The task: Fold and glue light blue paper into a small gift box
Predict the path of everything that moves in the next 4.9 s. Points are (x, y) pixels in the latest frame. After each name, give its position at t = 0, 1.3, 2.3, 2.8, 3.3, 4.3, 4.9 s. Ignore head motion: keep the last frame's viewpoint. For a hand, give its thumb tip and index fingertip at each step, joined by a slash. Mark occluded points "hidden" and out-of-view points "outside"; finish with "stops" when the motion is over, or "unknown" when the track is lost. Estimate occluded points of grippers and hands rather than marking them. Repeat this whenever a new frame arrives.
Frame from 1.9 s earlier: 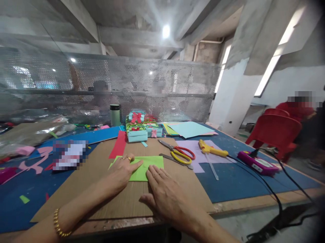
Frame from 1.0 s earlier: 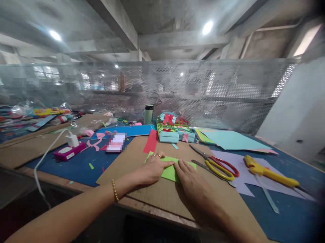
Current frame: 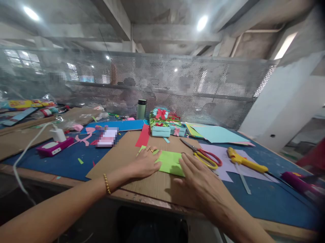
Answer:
lime green folded paper: (168, 162) (162, 160) (160, 162) (161, 163) (161, 162) (163, 161) (161, 173)
left hand: (161, 162)/(162, 152) (160, 167)/(161, 156) (144, 174)/(149, 163) (151, 172)/(153, 166) (153, 174)/(153, 166) (149, 167)/(153, 165) (139, 159)/(152, 164)
right hand: (174, 181)/(175, 161) (159, 178)/(162, 159) (170, 174)/(163, 162) (170, 174)/(164, 165) (170, 176)/(165, 164) (182, 173)/(171, 170) (175, 197)/(175, 191)

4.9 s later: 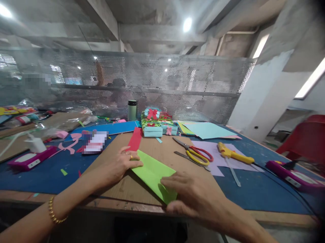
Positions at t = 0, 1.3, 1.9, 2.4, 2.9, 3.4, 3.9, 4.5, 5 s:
lime green folded paper: (153, 175) (141, 178) (143, 183) (132, 182) (130, 194) (136, 188) (146, 195) (154, 190) (155, 193)
thin metal knife: (191, 160) (191, 160) (191, 160) (191, 160) (191, 160) (191, 160) (199, 174) (211, 191) (229, 217)
left hand: (130, 162)/(144, 167) (124, 173)/(130, 175) (136, 187)/(135, 167) (136, 174)/(134, 165) (133, 186)/(145, 172) (130, 181)/(147, 171) (142, 195)/(165, 191) (168, 190)/(175, 184) (169, 194)/(171, 189)
right hand: (167, 200)/(167, 193) (144, 207)/(148, 198) (154, 211)/(149, 194) (125, 218)/(126, 226) (197, 165)/(198, 172) (200, 162)/(198, 164) (202, 169)/(199, 172) (211, 171)/(208, 170) (209, 204)/(206, 203)

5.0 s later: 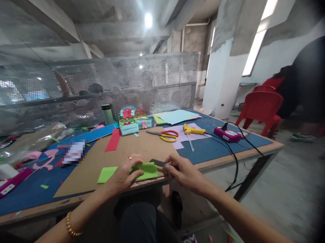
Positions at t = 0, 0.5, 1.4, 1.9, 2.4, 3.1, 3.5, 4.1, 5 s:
thin metal knife: (160, 163) (161, 179) (151, 182) (143, 185) (139, 185) (136, 184) (134, 184) (126, 186) (115, 185)
left hand: (142, 170)/(143, 166) (140, 168)/(149, 168) (139, 168)/(150, 165) (136, 168)/(150, 165) (137, 170)/(149, 164) (118, 171)/(126, 170) (118, 171)/(127, 169) (118, 171)/(127, 169) (116, 167)/(126, 168)
right hand: (168, 166)/(166, 167) (169, 180)/(166, 180) (164, 181)/(160, 183) (157, 183)/(157, 183) (154, 183)/(153, 183) (151, 181)/(150, 182) (150, 181)/(148, 182) (143, 182)/(143, 182) (131, 181)/(132, 182)

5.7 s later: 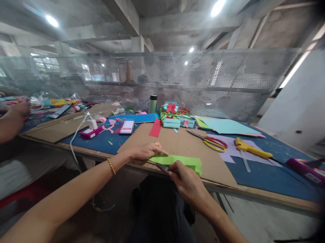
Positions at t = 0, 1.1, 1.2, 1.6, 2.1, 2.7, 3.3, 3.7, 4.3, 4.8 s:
lime green folded paper: (172, 161) (172, 161) (172, 161) (171, 161) (175, 163) (173, 163) (178, 155) (186, 145) (173, 164) (182, 156)
thin metal knife: (163, 168) (155, 165) (156, 166) (153, 167) (202, 149) (210, 155) stops
left hand: (160, 153)/(169, 158) (156, 153)/(168, 157) (156, 153)/(168, 157) (157, 153)/(168, 157) (168, 159)/(168, 154) (168, 157)/(167, 156) (165, 154)/(167, 152) (140, 141)/(144, 138) (183, 158)/(174, 162) (188, 152)/(184, 156)
right hand: (171, 172)/(170, 172) (162, 167)/(161, 168) (162, 168)/(161, 168) (161, 170)/(159, 169) (209, 152)/(205, 151) (183, 164)/(185, 163) (200, 153)/(197, 154) (211, 150)/(207, 151) (190, 143)/(186, 136) (189, 178)/(178, 171)

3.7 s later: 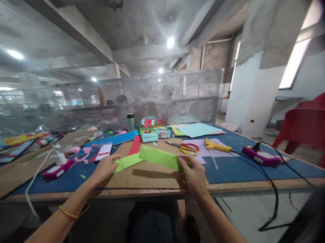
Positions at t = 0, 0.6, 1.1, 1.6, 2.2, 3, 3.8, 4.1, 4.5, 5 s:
lime green folded paper: (159, 157) (149, 181) (153, 171) (161, 167) (162, 169) (170, 200) outside outside outside outside
left hand: (117, 164)/(122, 159) (156, 172)/(150, 178) (156, 166)/(157, 170) unknown
right hand: (180, 157)/(178, 158) (161, 155)/(157, 149) (161, 192)/(150, 188) (161, 183)/(165, 186) (163, 180)/(167, 181) (174, 190)/(173, 198) (176, 218)/(166, 211) (175, 226)/(160, 213) (176, 230)/(157, 217) (181, 230)/(163, 214)

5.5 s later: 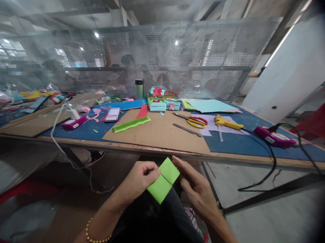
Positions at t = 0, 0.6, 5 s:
lime green folded paper: (163, 180) (164, 180) (176, 172)
left hand: (163, 170)/(157, 181) (162, 172)/(157, 183) (171, 173)/(174, 178)
right hand: (181, 176)/(172, 158) (165, 172)/(168, 176) unknown

